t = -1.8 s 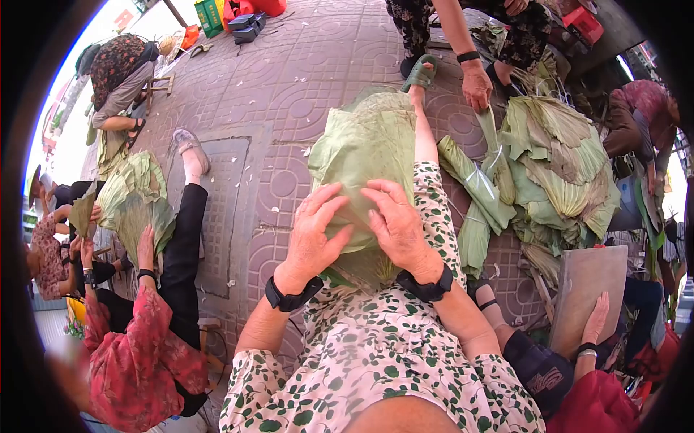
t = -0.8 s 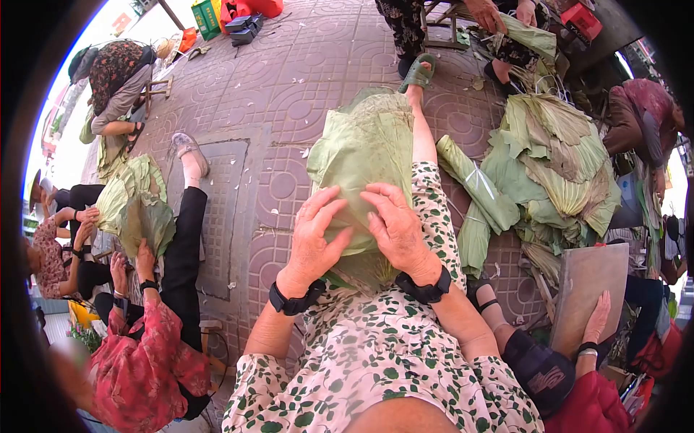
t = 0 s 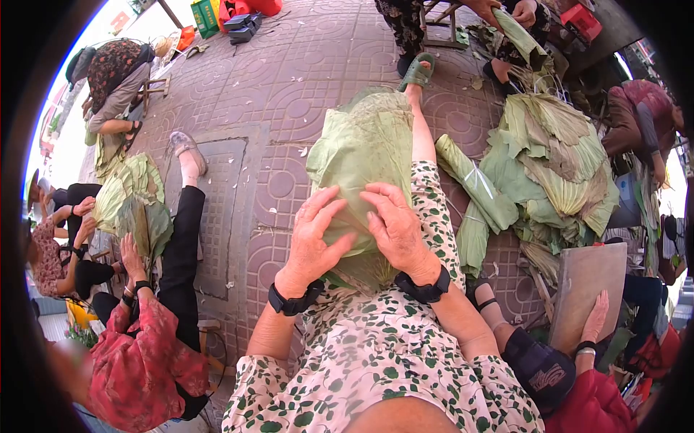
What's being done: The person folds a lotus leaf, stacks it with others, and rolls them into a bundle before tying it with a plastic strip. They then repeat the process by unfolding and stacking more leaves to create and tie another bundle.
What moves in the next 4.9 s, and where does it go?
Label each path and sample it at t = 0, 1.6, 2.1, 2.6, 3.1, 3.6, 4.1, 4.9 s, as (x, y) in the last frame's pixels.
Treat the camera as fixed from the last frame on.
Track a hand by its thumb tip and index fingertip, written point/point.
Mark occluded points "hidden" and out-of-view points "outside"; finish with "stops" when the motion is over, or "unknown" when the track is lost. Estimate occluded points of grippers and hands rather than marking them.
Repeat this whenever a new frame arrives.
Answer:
stack of green lotus leaves: (361, 180) (363, 180) (363, 181) (363, 180) (362, 178) (361, 184) (374, 186) (389, 180)
left hand: (347, 235)/(344, 203) (347, 231)/(343, 203) (348, 230)/(343, 203) (346, 230)/(343, 202) (345, 229)/(341, 202) (340, 230)/(326, 202) (339, 233)/(328, 203) (367, 247)/(367, 209)

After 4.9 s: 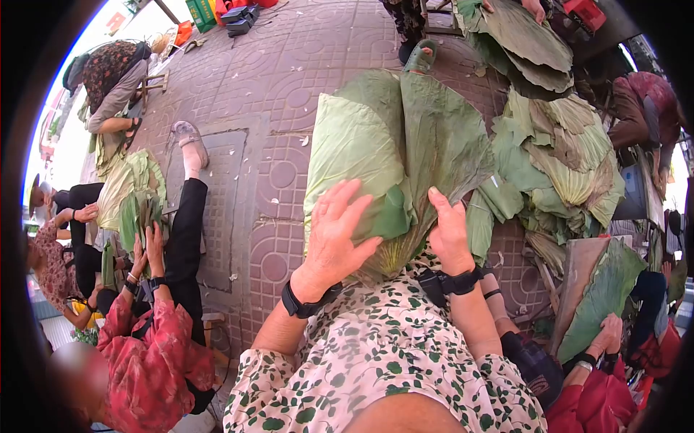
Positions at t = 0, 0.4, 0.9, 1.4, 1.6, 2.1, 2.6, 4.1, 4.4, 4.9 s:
stack of green lotus leaves: (393, 168) (394, 167) (393, 168) (393, 168) (395, 168) (396, 167) (397, 168) (376, 173) (357, 173) (361, 173)
left hand: (370, 237)/(369, 198) (366, 227)/(364, 209) (366, 232)/(361, 215) (363, 227)/(361, 213) (361, 221)/(359, 209) (360, 215)/(358, 203) (359, 222)/(357, 210) (284, 189)/(281, 177) (273, 199)/(275, 188) (296, 210)/(292, 198)

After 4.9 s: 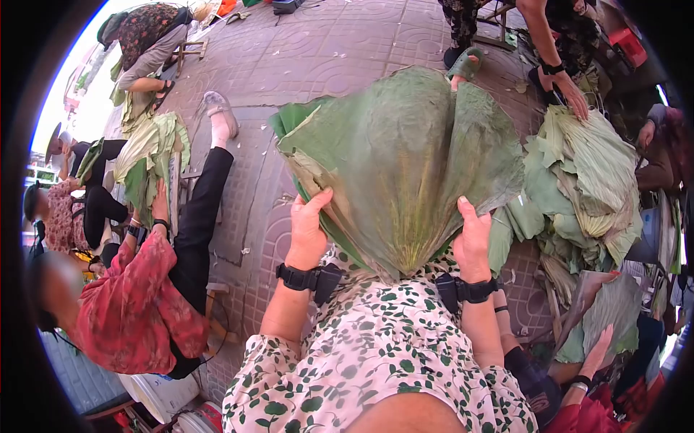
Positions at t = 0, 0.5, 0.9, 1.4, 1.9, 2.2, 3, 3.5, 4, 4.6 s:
left hand: (328, 193)/(325, 181) (318, 201)/(326, 190) (319, 198)/(327, 188) (316, 206)/(324, 190) (330, 202)/(336, 191) (334, 203)/(333, 190) stops
right hand: (461, 199)/(471, 182) (460, 199)/(472, 181) (462, 199)/(471, 182) (460, 197)/(466, 184) (460, 197)/(466, 185) (461, 197)/(464, 186) (460, 198)/(463, 187) stops

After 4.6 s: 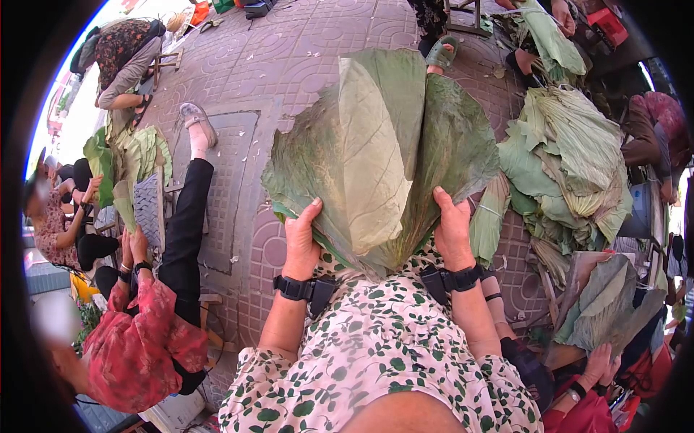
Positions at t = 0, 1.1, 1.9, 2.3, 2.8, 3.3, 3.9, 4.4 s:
stack of green lotus leaves: (380, 162) (354, 163) (360, 170) (354, 166) (356, 165) (356, 164) (364, 168) (361, 168)
left hand: (317, 202)/(313, 189) (314, 226)/(311, 205) (336, 213)/(332, 196) (316, 203)/(318, 189) (322, 213)/(319, 194) (333, 219)/(327, 200) (349, 232)/(341, 203) (351, 224)/(341, 198)
right hand: (438, 189)/(437, 177) (411, 213)/(407, 182) (403, 213)/(405, 180) (410, 206)/(416, 180) (417, 197)/(421, 178) (420, 195)/(424, 179) (420, 196)/(426, 177) (416, 201)/(422, 185)

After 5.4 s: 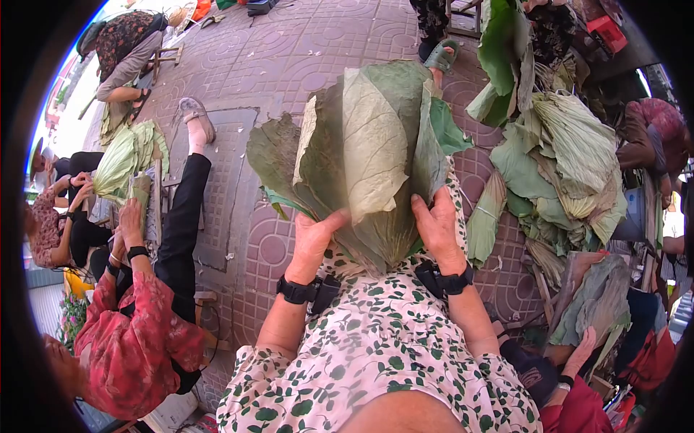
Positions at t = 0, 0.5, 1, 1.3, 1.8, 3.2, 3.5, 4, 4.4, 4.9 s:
stack of green lotus leaves: (363, 162) (364, 163) (363, 164) (363, 163) (361, 164) (382, 158) (393, 151) (384, 155) (377, 157) (413, 154)
left hand: (344, 210)/(342, 200) (343, 212)/(339, 195) (344, 210)/(337, 192) (342, 207)/(338, 194) (344, 209)/(338, 197) (373, 232)/(369, 213) (365, 211)/(361, 194) (354, 206)/(349, 187) (343, 206)/(336, 188) (326, 201)/(330, 185)
right hand: (419, 199)/(421, 178) (419, 199)/(422, 176) (419, 197)/(421, 177) (419, 198)/(421, 178) (419, 197)/(422, 179) (416, 201)/(428, 177) (416, 203)/(429, 178) (419, 199)/(422, 181) (422, 217)/(423, 195) (448, 198)/(454, 171)

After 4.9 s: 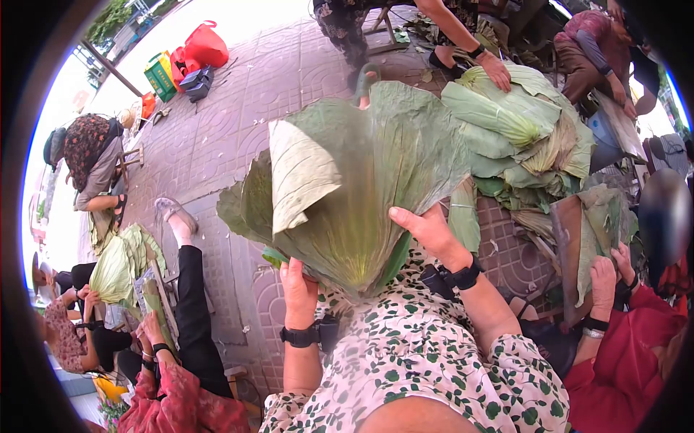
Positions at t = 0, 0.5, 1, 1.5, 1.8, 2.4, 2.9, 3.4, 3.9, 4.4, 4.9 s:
stack of green lotus leaves: (352, 186) (347, 190) (341, 196) (334, 190) (328, 193) (303, 192) (285, 210) (296, 201) (336, 174) stops
left hand: (297, 252)/(298, 238) (321, 250)/(312, 233) (302, 248)/(296, 233) (294, 247)/(300, 232) (291, 246)/(298, 232) (274, 251)/(285, 237) (266, 265)/(278, 249) (265, 267)/(276, 252) (281, 238)/(299, 225) stops
right hand: (393, 211)/(394, 185) (392, 216)/(388, 195) (385, 226)/(379, 208) (376, 227)/(367, 208) (370, 232)/(363, 210) (364, 237)/(363, 210) (348, 237)/(342, 216) (343, 240)/(336, 217) (364, 225)/(357, 204) (360, 226)/(351, 208) (362, 228)/(352, 210)

